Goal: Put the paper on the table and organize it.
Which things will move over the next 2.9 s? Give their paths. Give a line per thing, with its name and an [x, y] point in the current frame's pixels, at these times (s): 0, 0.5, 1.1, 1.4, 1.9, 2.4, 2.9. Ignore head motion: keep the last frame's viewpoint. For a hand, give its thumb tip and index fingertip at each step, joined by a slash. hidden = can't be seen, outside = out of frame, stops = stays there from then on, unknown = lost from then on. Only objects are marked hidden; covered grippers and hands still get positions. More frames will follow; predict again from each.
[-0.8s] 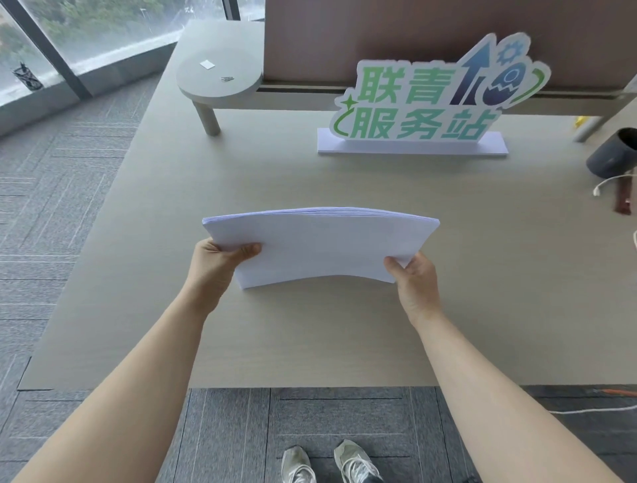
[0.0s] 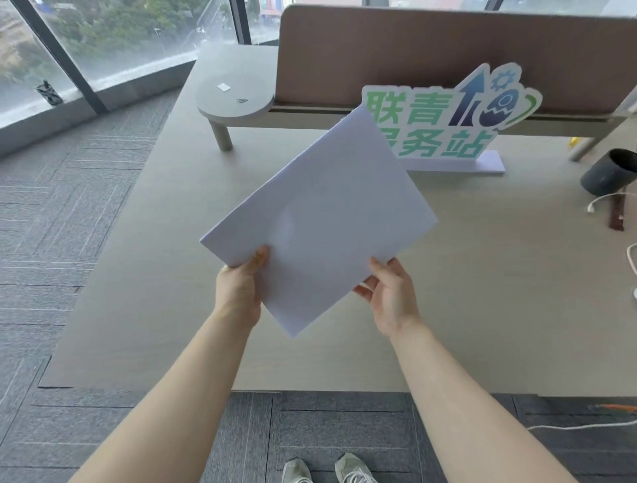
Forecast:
stack of white paper: [320, 221] [298, 237] [226, 248] [201, 242] [192, 231] [196, 232] [197, 232]
left hand: [269, 250]/[263, 246] [220, 268]/[214, 259] [160, 296]/[160, 286] [141, 286]/[144, 276] [142, 270]/[144, 262] [140, 265]/[146, 261] [143, 265]/[138, 259]
right hand: [365, 261]/[367, 252] [345, 259]/[345, 261] [272, 247]/[277, 252] [242, 231]/[248, 237] [232, 224]/[232, 227] [235, 223]/[241, 227] [237, 224]/[247, 228]

